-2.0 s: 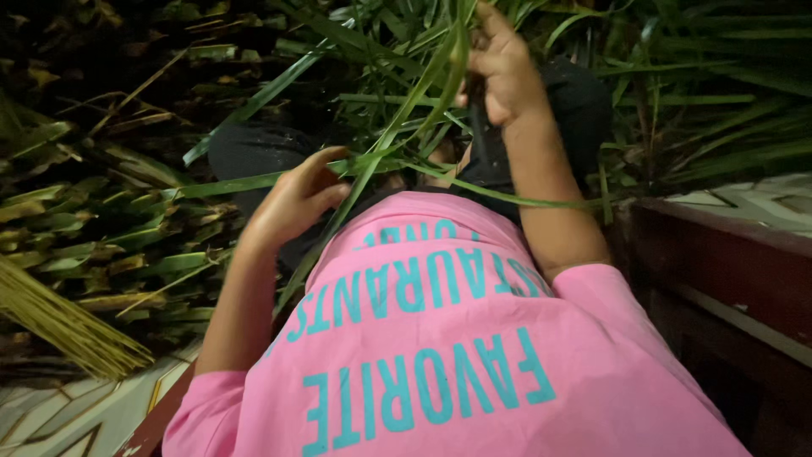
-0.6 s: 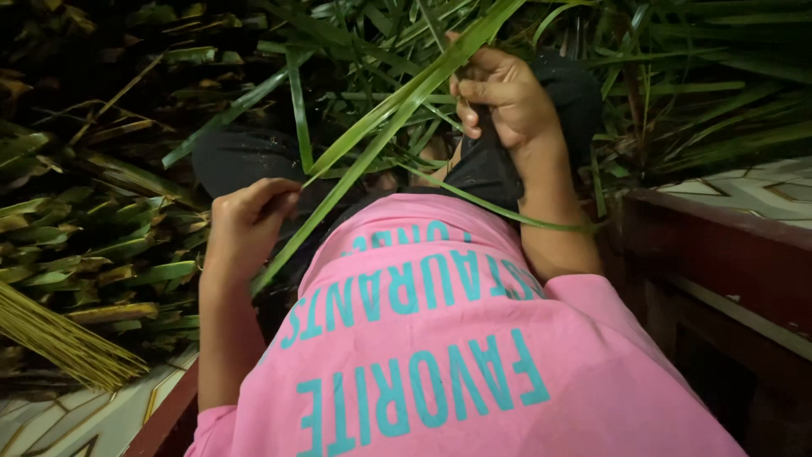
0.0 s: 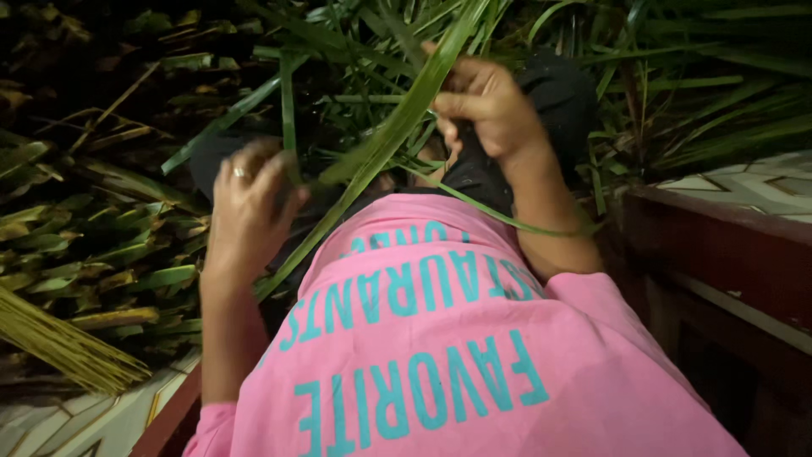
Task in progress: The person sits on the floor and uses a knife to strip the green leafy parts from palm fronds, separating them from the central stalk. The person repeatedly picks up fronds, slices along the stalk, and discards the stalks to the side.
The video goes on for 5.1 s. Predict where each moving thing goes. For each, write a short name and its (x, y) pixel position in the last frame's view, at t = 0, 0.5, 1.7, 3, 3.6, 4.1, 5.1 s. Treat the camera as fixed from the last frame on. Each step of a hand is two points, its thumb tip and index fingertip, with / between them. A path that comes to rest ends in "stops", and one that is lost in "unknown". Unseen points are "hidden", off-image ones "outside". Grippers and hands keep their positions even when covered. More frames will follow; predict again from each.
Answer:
black-handled knife: (450, 104) (418, 132) (443, 107) (532, 103) (410, 137) (449, 106) (483, 88)
palm leaflet with thin yellow midrib: (421, 91) (419, 77) (412, 109) (173, 52) (392, 68) (184, 141) (434, 58)
left hand: (302, 190)/(291, 155) (405, 133)/(407, 118) (372, 120)/(377, 121) (176, 87)/(183, 92) (335, 125)/(335, 129) (51, 124)/(67, 128) (393, 87)/(404, 75)
right hand: (431, 102)/(420, 52) (411, 150)/(395, 96) (432, 113)/(423, 77) (508, 117)/(502, 89) (389, 116)/(378, 98) (435, 88)/(433, 94) (477, 79)/(467, 67)

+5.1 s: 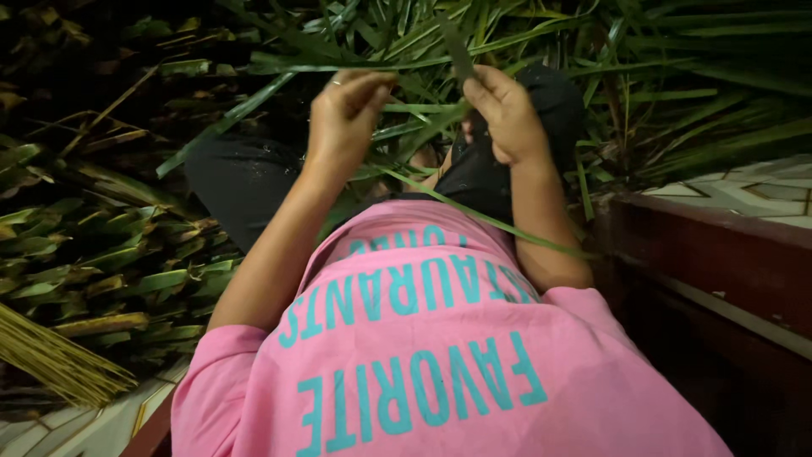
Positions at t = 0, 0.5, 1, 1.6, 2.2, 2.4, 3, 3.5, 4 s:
black-handled knife: (472, 95) (466, 96) (541, 70) (623, 44) (557, 27) (537, 22) (521, 82) (448, 91) (414, 129)
palm leaflet with thin yellow midrib: (425, 66) (449, 69) (500, 70) (472, 76) (315, 68) (442, 88) (427, 76) (412, 63) (391, 83)
left hand: (385, 92)/(396, 81) (398, 110)/(409, 103) (397, 123)/(416, 110) (311, 171)/(319, 156) (301, 163)/(298, 149) (407, 176)/(401, 151) (358, 50)/(367, 40) (366, 120)/(381, 113) (354, 136)/(359, 141)
right hand: (466, 86)/(456, 76) (468, 103)/(456, 52) (545, 19)/outside outside unknown

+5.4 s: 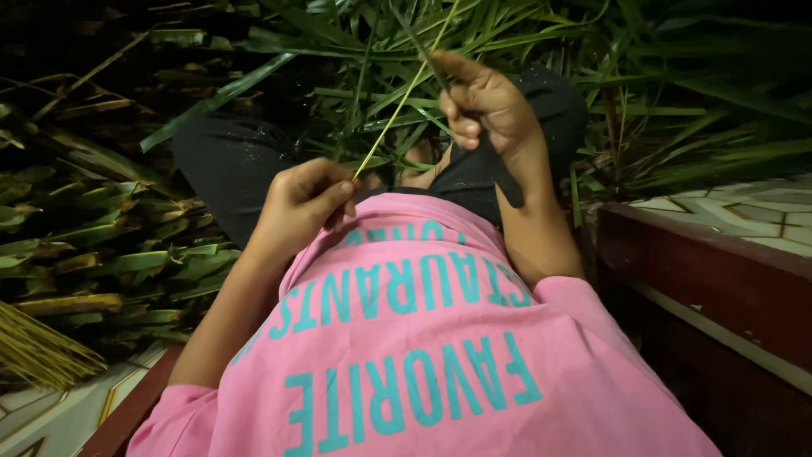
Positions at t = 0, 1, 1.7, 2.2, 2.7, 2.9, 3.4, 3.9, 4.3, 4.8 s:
black-handled knife: (462, 107) (475, 104) (539, 74) (509, 108) (486, 111) (522, 87) (497, 106) (536, 78) (552, 74) (505, 116)
palm leaflet with thin yellow midrib: (419, 74) (436, 66) (442, 78) (445, 68) (438, 65) (444, 78) (462, 65) (431, 84) (427, 98) (324, 97)
left hand: (351, 187)/(353, 188) (354, 177)/(364, 167) (309, 207)/(311, 213) (345, 164)/(347, 169) (337, 187)/(340, 188) (315, 208)/(319, 211) (346, 177)/(349, 174) (276, 228)/(280, 227) (269, 239)/(276, 238) (290, 185)/(288, 191)
right hand: (457, 96)/(439, 56) (470, 93)/(452, 47) (529, 41)/outside (486, 83)/(468, 41) (463, 90)/(448, 49) (512, 64)/(504, 18) (494, 87)/(482, 44) (531, 50)/(524, 4) (550, 44)/outside (492, 106)/(470, 81)

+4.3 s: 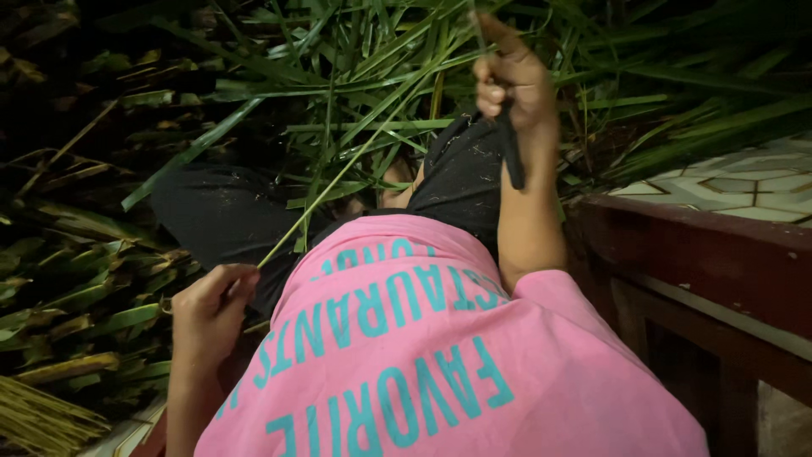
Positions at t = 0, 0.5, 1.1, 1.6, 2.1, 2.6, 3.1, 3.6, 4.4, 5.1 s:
black-handled knife: (495, 89) (459, 133) (395, 151) (393, 144) (399, 138) (375, 145) (360, 176) (373, 152) (435, 108) (540, 53)
palm leaflet with thin yellow midrib: (381, 127) (285, 139) (342, 99) (331, 99) (346, 104) (348, 91) (344, 91) (354, 86) (357, 130) (56, 175)
left hand: (251, 280)/(257, 279) (264, 226)/(263, 232) (307, 205)/(312, 198) (301, 201)/(307, 198) (309, 204)/(316, 196) (308, 205)/(315, 196) (318, 178)/(325, 173) (316, 192)/(322, 183) (264, 276)/(276, 275) (107, 306)/(111, 303)
right hand: (488, 62)/(479, 19) (444, 126)/(421, 105) (372, 148)/(345, 107) (371, 150)/(332, 109) (369, 124)/(339, 92) (359, 140)/(332, 113) (345, 165)/(311, 140) (357, 143)/(327, 117) (414, 84)/(387, 53) (536, 17)/outside

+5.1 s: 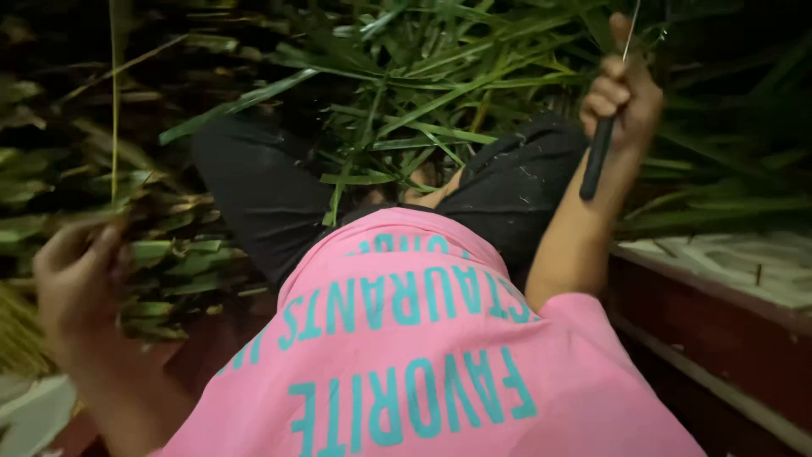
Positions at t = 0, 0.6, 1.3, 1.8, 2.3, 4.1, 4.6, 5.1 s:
black-handled knife: (615, 91) (455, 144) (417, 142) (388, 140) (404, 158) (516, 125) (493, 118) (499, 122)
palm leaflet with thin yellow midrib: (117, 83) (389, 107) (379, 107) (371, 108) (353, 92) hidden hidden hidden
left hand: (128, 226)/(133, 224) (293, 208)/(299, 195) (223, 191)/(225, 160) (319, 197)/(323, 206) (318, 190)/(318, 198) (133, 98)/(133, 82) (250, 42)/(250, 34) unknown
right hand: (622, 57)/(606, 23) (430, 134)/(415, 88) (444, 152)/(430, 109) (379, 139)/(358, 111) (379, 150)/(348, 110) (516, 102)/(502, 72) (486, 93)/(476, 69) (495, 98)/(481, 75)

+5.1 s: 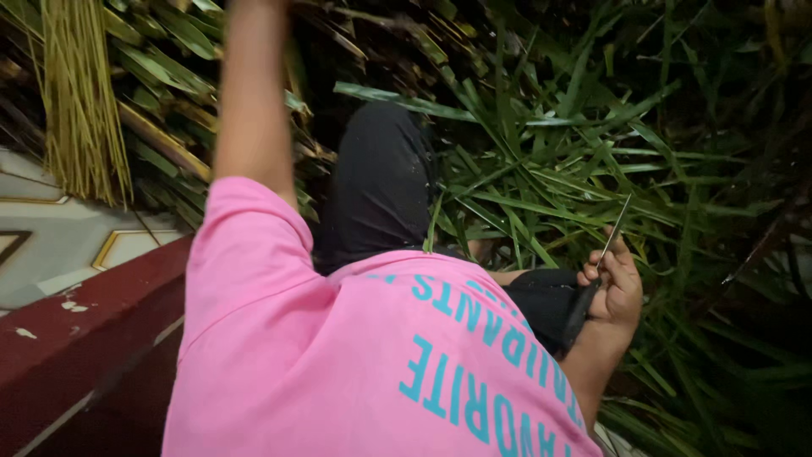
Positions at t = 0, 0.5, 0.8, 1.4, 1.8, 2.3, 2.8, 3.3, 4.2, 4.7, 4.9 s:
black-handled knife: (596, 273) (588, 269) (584, 264) (578, 262) (626, 322) (665, 351) (569, 234) (557, 237) (554, 244) (575, 221) (575, 210)
broad green palm leaflet: hidden hidden (304, 22) (382, 45) (460, 136) (343, 150) (363, 195) (366, 208) (391, 244) (511, 218) (525, 209)
right hand: (608, 254)/(610, 229) (599, 249)/(600, 225) (592, 244)/(595, 222) (580, 257)/(587, 230) (632, 306)/(630, 303) (712, 345)/(713, 347) (575, 222)/(584, 226) (557, 232)/(560, 226) (559, 244)/(555, 212) (575, 220)/(588, 195) (589, 193)/(595, 177)

